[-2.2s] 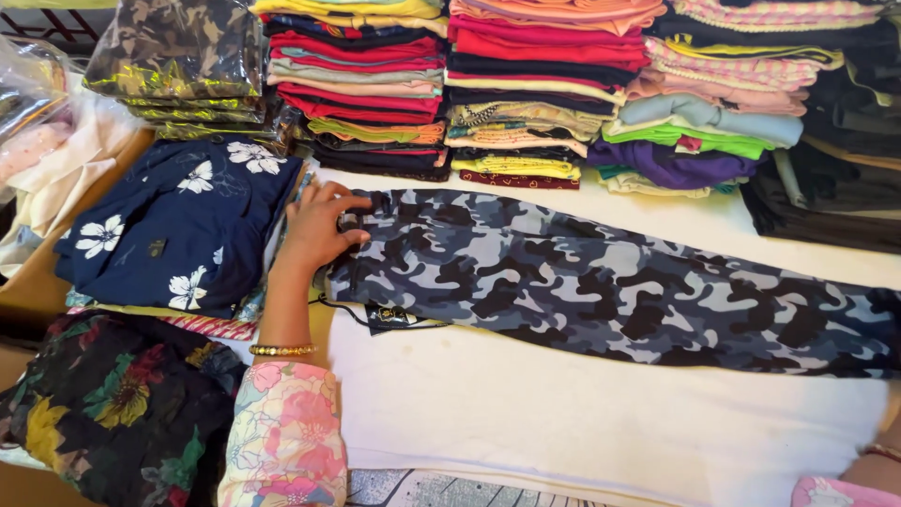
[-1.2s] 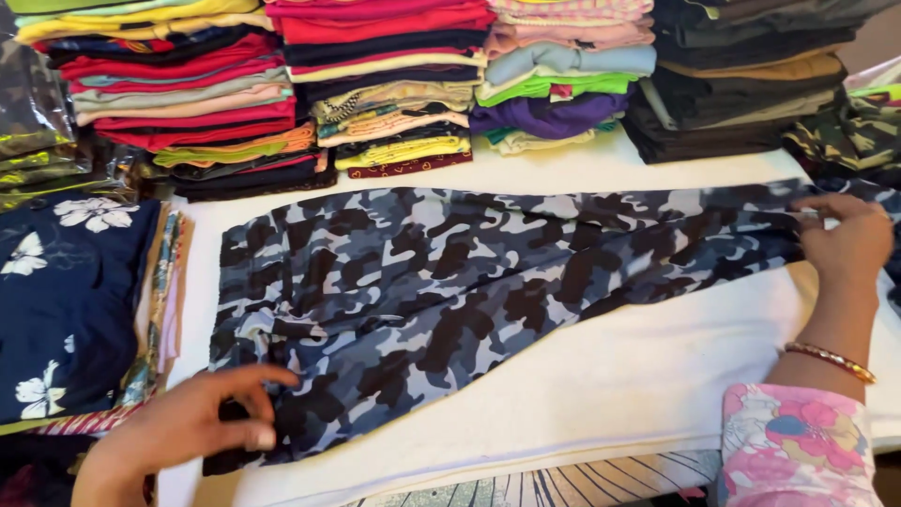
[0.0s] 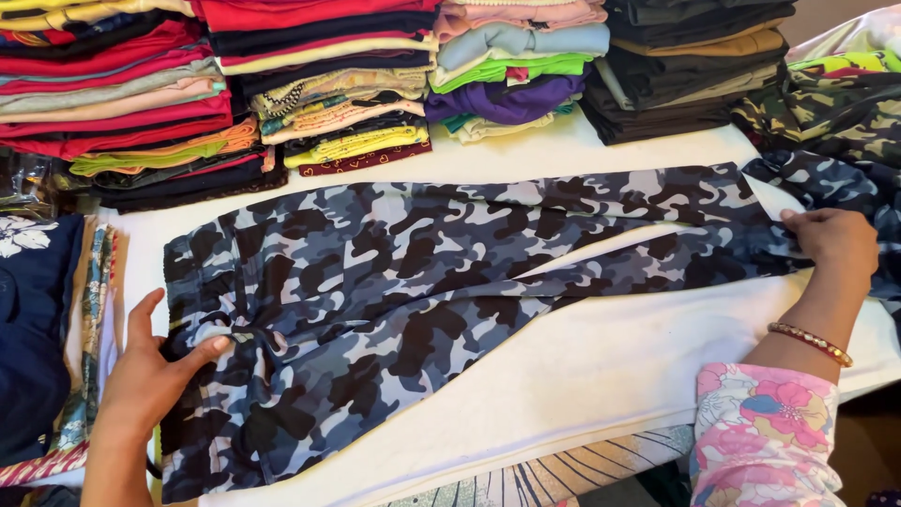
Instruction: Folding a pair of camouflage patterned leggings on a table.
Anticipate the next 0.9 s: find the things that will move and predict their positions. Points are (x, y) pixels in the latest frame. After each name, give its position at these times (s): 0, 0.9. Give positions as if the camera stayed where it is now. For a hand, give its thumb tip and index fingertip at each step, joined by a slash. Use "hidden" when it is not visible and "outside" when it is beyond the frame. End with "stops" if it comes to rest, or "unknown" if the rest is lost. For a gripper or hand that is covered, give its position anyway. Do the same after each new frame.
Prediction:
left hand: (225, 342)/(158, 293) (244, 354)/(186, 283)
right hand: (779, 218)/(802, 223) (776, 233)/(773, 224)

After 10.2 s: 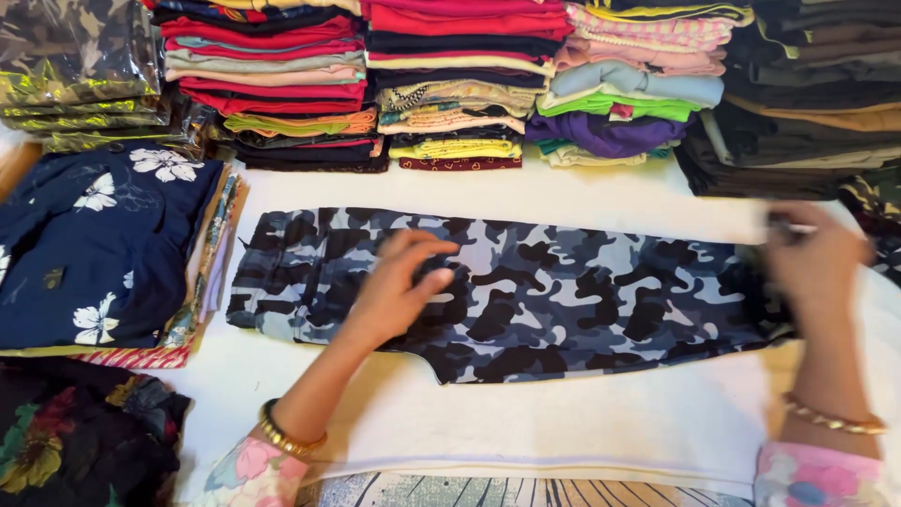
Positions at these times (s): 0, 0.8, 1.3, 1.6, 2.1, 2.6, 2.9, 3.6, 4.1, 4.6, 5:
blue-grey camouflage leggings: (514, 296) (478, 293) (442, 299) (440, 303) (504, 299) (483, 300) (467, 296) (447, 301) (476, 293) (466, 301) (495, 303)
left hand: (445, 276)/(447, 248) (494, 289)/(510, 242) (347, 279)/(355, 232) (366, 275)/(362, 234) (406, 301)/(405, 243) (266, 308)/(300, 276) (305, 294)/(314, 288) (329, 266)/(331, 258) (362, 280)/(376, 274) (352, 292)/(321, 235) (396, 310)/(404, 269)
right hand: (728, 237)/(727, 211) (662, 243)/(666, 221) (586, 280)/(611, 224) (584, 298)/(602, 234) (639, 276)/(654, 229) (598, 272)/(599, 236) (438, 275)/(423, 245) (402, 270)/(407, 270) (379, 283)/(377, 216) (484, 235)/(486, 184) (633, 268)/(665, 215)

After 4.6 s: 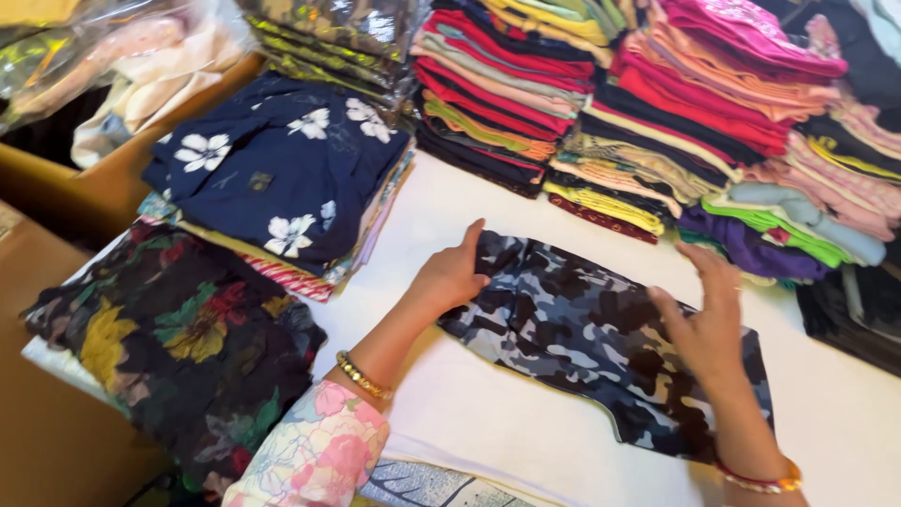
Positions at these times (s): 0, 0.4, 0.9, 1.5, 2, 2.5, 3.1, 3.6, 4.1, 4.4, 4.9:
blue-grey camouflage leggings: (605, 342) (610, 352) (611, 356) (547, 324) (545, 321) (531, 322) (531, 328) (548, 285) (586, 309) (572, 298) (560, 303)
left hand: (486, 283)/(478, 218) (539, 322)/(567, 289) (547, 314)/(548, 295) (503, 287)/(523, 237) (488, 292)/(526, 257) (471, 275)/(487, 259) (491, 271)/(472, 237) (557, 217)/(558, 187) (613, 401)/(681, 347) (606, 417)/(613, 363) (579, 388)/(588, 316)
right hand: (653, 291)/(683, 249) (743, 376)/(792, 341) (724, 387)/(729, 325) (600, 297)/(613, 246) (615, 309)/(637, 269) (584, 324)/(599, 277) (597, 301)/(623, 254) (664, 282)/(693, 261) (713, 286)/(742, 266) (636, 295)/(653, 254) (592, 355)/(596, 305)

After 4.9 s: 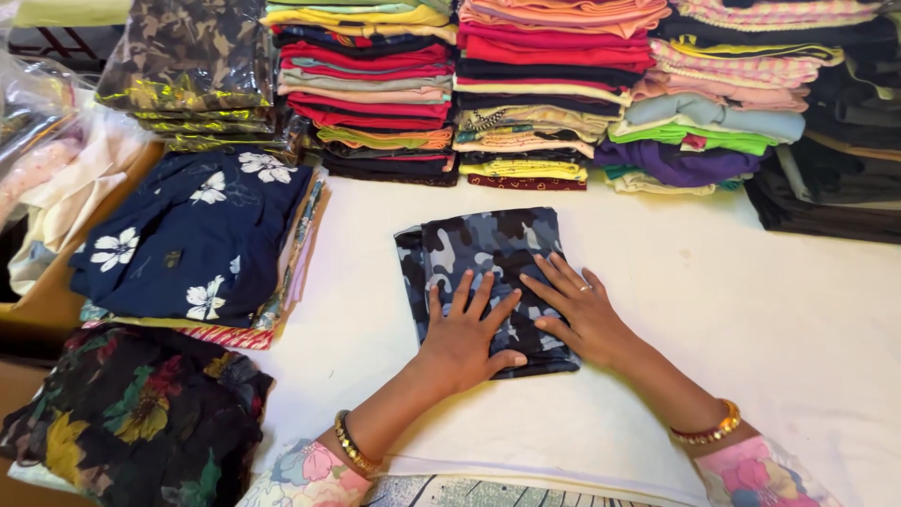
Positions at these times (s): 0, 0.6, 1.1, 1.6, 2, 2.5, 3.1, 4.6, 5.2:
blue-grey camouflage leggings: (487, 289) (491, 297) (497, 292) (495, 294) (497, 299) (362, 258) (121, 12) (220, 46) (214, 63)
left hand: (525, 361)/(516, 292) (445, 301)/(405, 280) (459, 294)/(434, 257) (459, 310)/(449, 250) (455, 313)/(454, 248) (312, 280)/(325, 200) (50, 40)/outside (228, 120)/(235, 60) (260, 135)/(258, 74)
right hand: (535, 325)/(524, 278) (547, 309)/(558, 262) (566, 287)/(566, 259) (564, 292)/(563, 253) (558, 309)/(559, 252) (424, 309)/(405, 229) (185, 86)/outside (451, 337)/(436, 304) (458, 342)/(444, 321)

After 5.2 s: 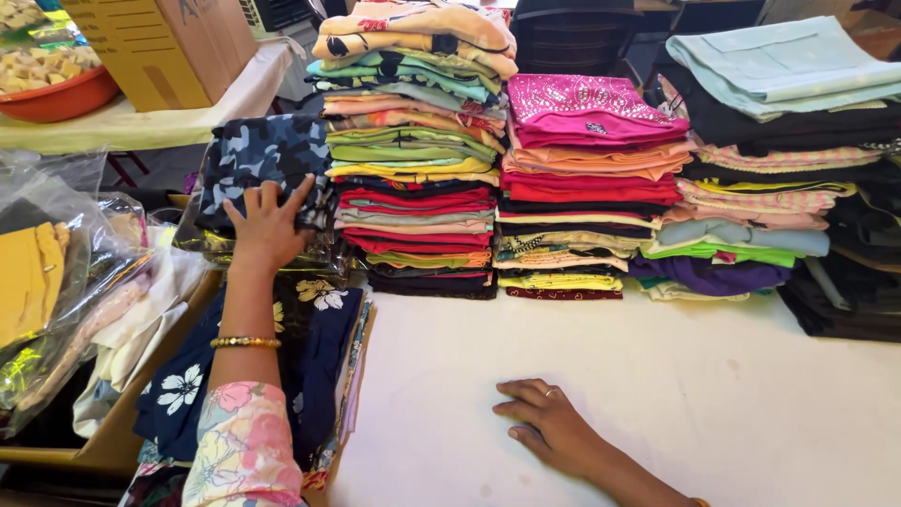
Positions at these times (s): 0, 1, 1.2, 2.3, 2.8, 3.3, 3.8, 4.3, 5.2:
blue-grey camouflage leggings: hidden hidden hidden outside outside outside outside (727, 429) (639, 366)
left hand: (308, 231)/(310, 179) (292, 256)/(302, 188) (291, 253)/(301, 190) (552, 354)/(557, 319) (558, 360)/(551, 324) (561, 361)/(553, 325) (561, 360)/(554, 325) (559, 377)/(560, 323) (439, 296)/(447, 277)
right hand: (513, 436)/(496, 413) (514, 432)/(498, 408) (515, 433)/(498, 409) (635, 438)/(616, 408) unknown

